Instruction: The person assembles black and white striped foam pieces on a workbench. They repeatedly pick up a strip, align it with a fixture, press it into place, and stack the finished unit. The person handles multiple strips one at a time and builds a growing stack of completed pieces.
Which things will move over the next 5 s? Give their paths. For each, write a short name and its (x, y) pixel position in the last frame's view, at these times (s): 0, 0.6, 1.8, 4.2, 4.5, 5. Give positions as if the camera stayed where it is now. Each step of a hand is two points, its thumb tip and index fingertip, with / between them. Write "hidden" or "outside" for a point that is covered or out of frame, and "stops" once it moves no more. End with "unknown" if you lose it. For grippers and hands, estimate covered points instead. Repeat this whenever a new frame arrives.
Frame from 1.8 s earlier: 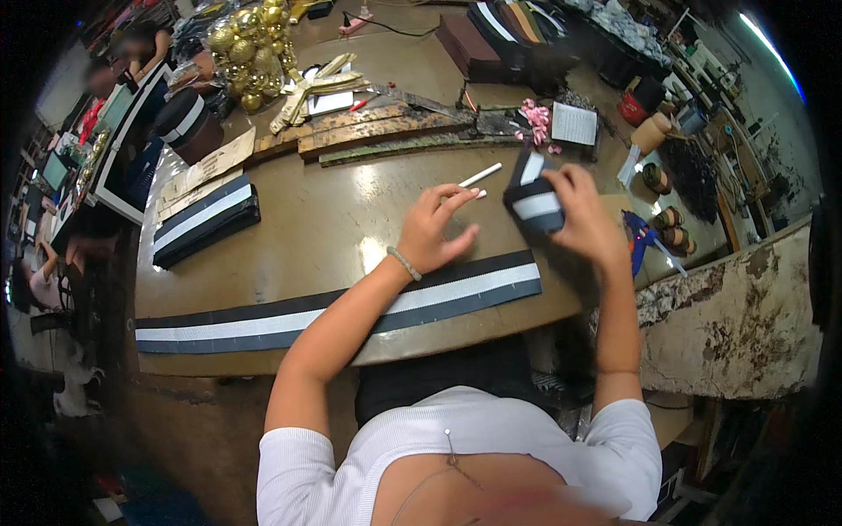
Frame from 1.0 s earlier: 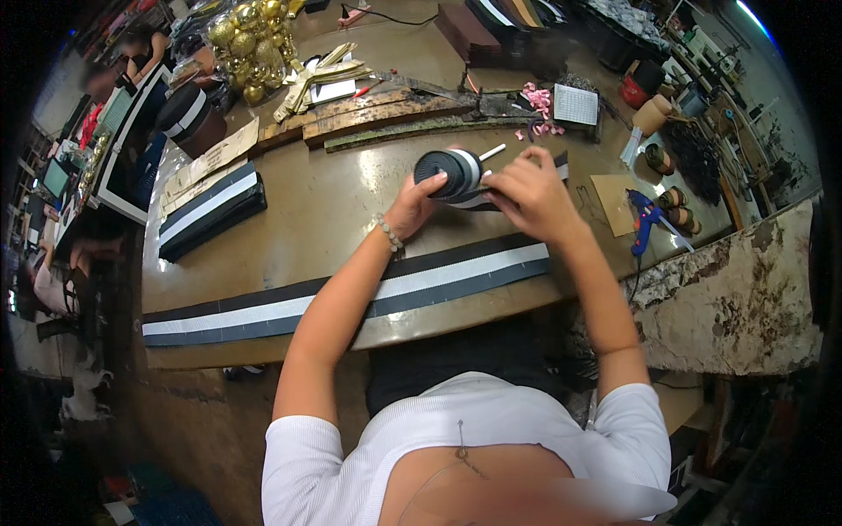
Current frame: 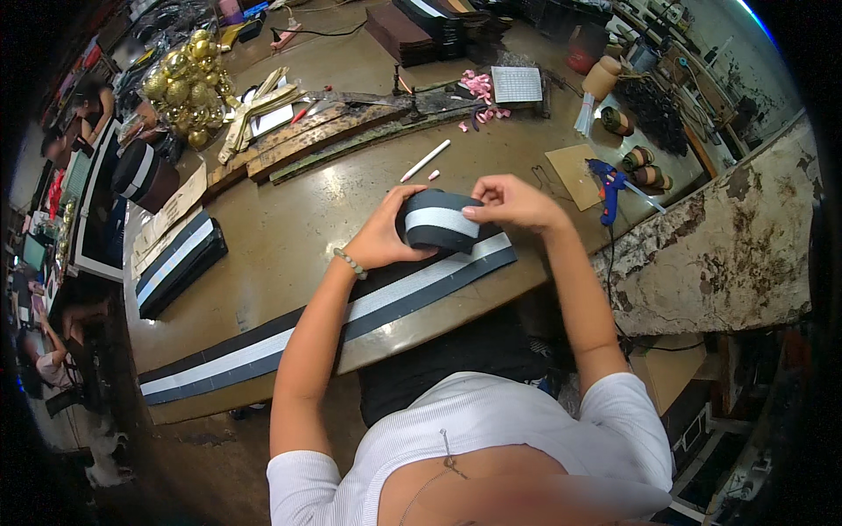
rolled black, white and grey striped webbing: (439, 221) (425, 215) (429, 212) (429, 208) (425, 209) (439, 216)
small pink ribbon scrap: (434, 175) (446, 161) (474, 133) hidden hidden hidden
left hand: (433, 255)/(425, 189) (416, 254)/(407, 198) (423, 252)/(412, 193) (437, 245)/(416, 180) (437, 242)/(413, 174) (442, 246)/(443, 204)
right hand: (460, 209)/(473, 206) (447, 162)/(452, 155) (477, 141)/(471, 130) (419, 213)/(447, 177) (416, 204)/(439, 191) (455, 198)/(470, 202)

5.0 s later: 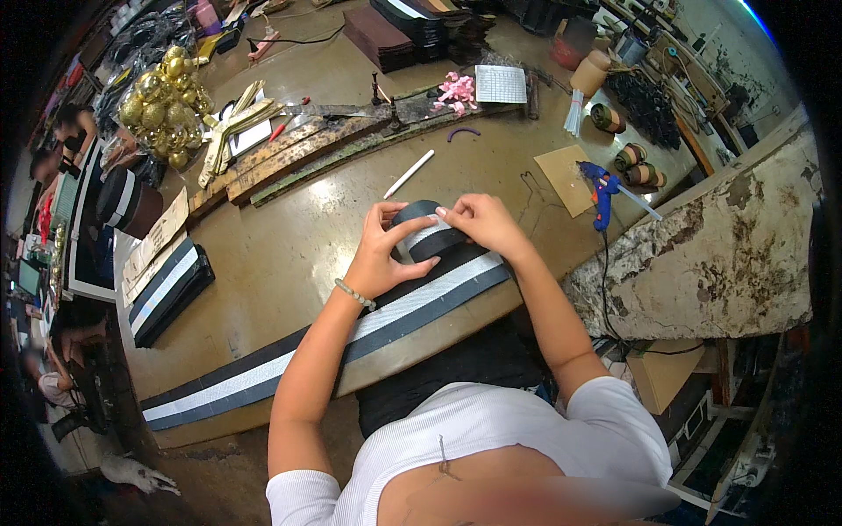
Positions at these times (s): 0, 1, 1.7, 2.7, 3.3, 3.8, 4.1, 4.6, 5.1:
rolled black, white and grey striped webbing: (426, 231) (413, 235) (412, 236) (409, 239) stops
left hand: (430, 262)/(428, 220) (429, 258)/(414, 226) (426, 257)/(409, 223) (428, 261)/(405, 222) (429, 261)/(405, 222) (425, 267)/(401, 227) stops
right hand: (442, 210)/(457, 213) (492, 60)/(493, 56) (440, 210)/(435, 210) (423, 228)/(418, 218) (434, 236)/(431, 216) (425, 231)/(424, 224) (483, 111)/(481, 106) (495, 54)/(497, 50) (497, 62)/(490, 56)

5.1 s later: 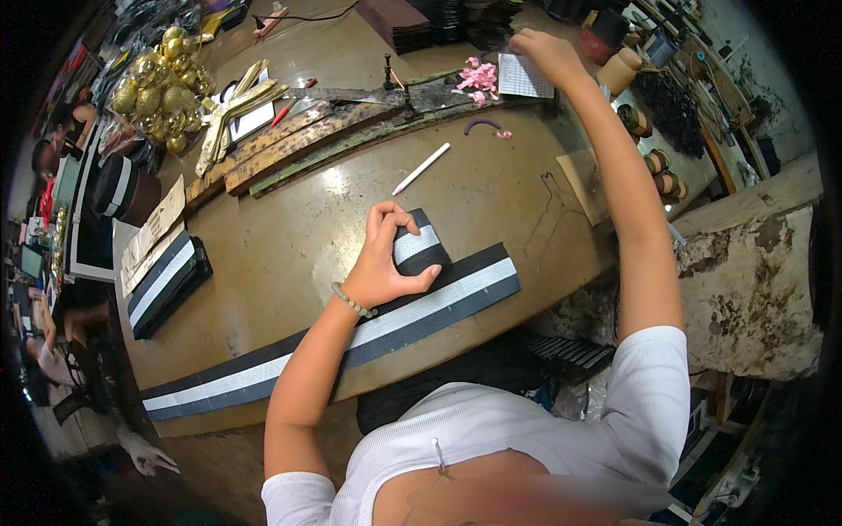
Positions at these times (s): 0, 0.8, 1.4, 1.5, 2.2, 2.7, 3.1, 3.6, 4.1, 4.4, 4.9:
rolled black, white and grey striped webbing: (418, 245) (415, 250) (405, 262) (405, 262) (408, 262) (409, 261) (412, 259) (413, 258) (414, 257) stops
left hand: (433, 271)/(412, 230) (429, 280)/(408, 236) (418, 295)/(394, 246) (417, 296)/(394, 247) (421, 295)/(399, 247) (422, 295)/(401, 246) (425, 293)/(404, 245) (428, 293)/(408, 243) (428, 292)/(409, 243) (428, 292)/(409, 243) (435, 281)/(416, 235)
right hand: (522, 51)/(515, 44) (552, 22)/(551, 19) (541, 77)/(544, 62) (540, 77)/(540, 63) (539, 57)/(538, 52) (534, 57)/(534, 53) (532, 55)/(533, 53) (533, 56)/(532, 52) (534, 54)/(537, 53) (539, 49)/(540, 48) (449, 229)/(442, 223)

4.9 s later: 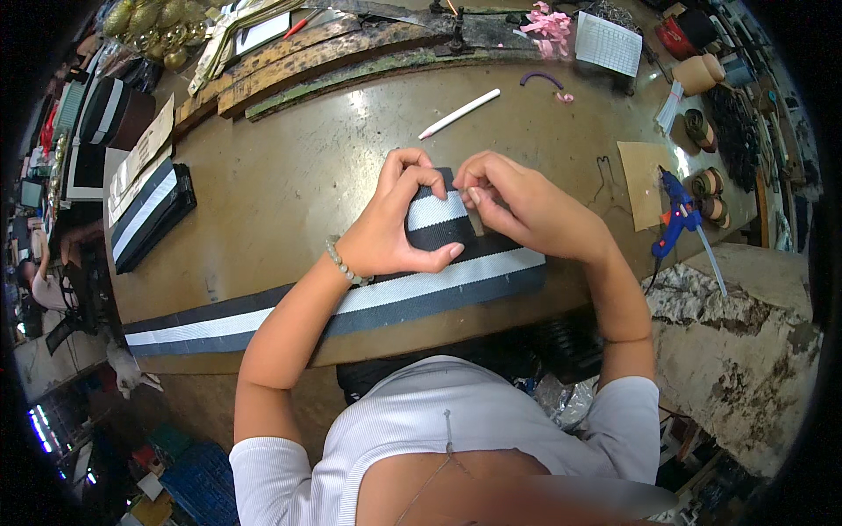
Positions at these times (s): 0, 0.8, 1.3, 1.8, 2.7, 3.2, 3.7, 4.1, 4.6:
rolled black, white and grey striped webbing: (437, 214) (440, 207) (438, 204) (441, 198) (450, 193) (536, 192) (325, 125) (136, 95) (150, 77)
left hand: (452, 252)/(439, 193) (459, 241)/(446, 183) (460, 233)/(446, 178) (463, 224)/(450, 170) (436, 206)/(435, 141) (478, 232)/(467, 146) (360, 125)/(325, 63) (119, 82)/(117, 82) (175, 76)/(158, 64)
right hand: (482, 197)/(475, 186) (468, 203)/(468, 184) (465, 198)/(463, 183) (481, 205)/(471, 178) (441, 250)/(494, 155) (512, 201)/(545, 146) (454, 234)/(456, 199) (451, 238)/(450, 214) (453, 239)/(452, 221)

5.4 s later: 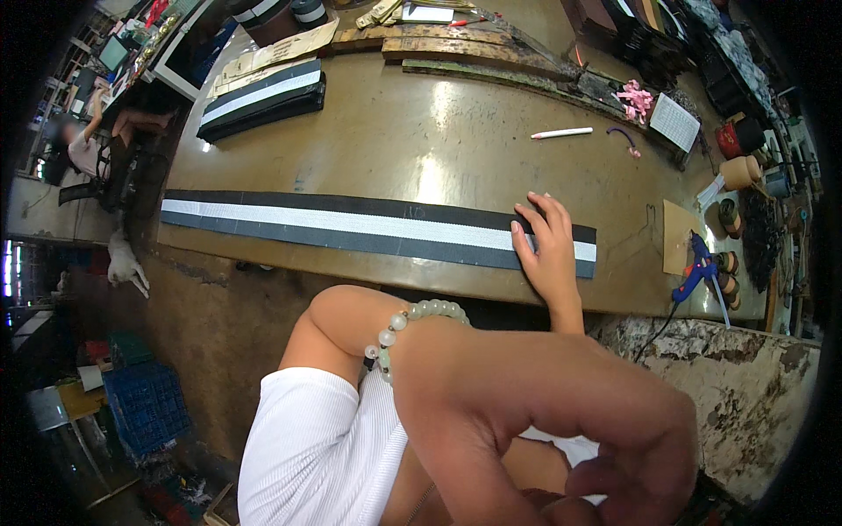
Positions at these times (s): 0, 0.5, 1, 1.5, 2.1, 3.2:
long black, white and grey striped strip: (375, 226) (375, 226) (380, 192) (379, 213) (437, 188) (470, 204)
left hand: outside (605, 434)/(589, 429) (559, 345)/(558, 342) (577, 321)/(574, 326) (464, 220)/(452, 184) (521, 237)/(556, 166)

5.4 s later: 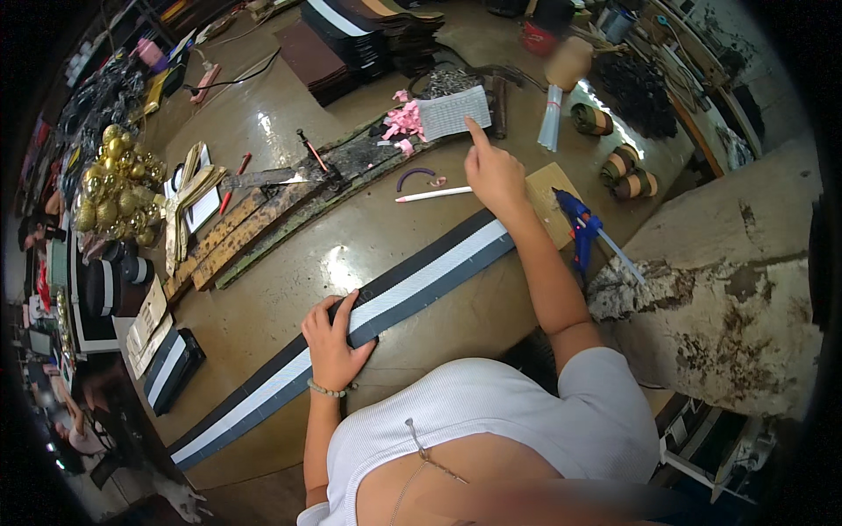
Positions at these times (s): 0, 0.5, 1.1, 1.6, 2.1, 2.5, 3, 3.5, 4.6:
long black, white and grey striped strip: (353, 320) (328, 324) (245, 228) (229, 227) (245, 219) (249, 223) (249, 228) (252, 223) (250, 233)
small white gridded notepad: (454, 113) (444, 132) stops
left hand: (367, 339)/(351, 294) (346, 339)/(321, 319) (287, 187)/(286, 159) (279, 185)/(279, 155) (287, 178)/(304, 150) (292, 186)/(307, 155) (292, 188)/(311, 159) (290, 186)/(311, 159) (296, 197)/(302, 153)
right hand: (465, 154)/(465, 121) (398, 320)/(379, 289) (383, 121)/(333, 124) (385, 105)/(324, 113) (390, 119)/(338, 123) (393, 125)/(337, 128) (395, 122)/(345, 133) (393, 130)/(341, 135) (398, 131)/(348, 141)

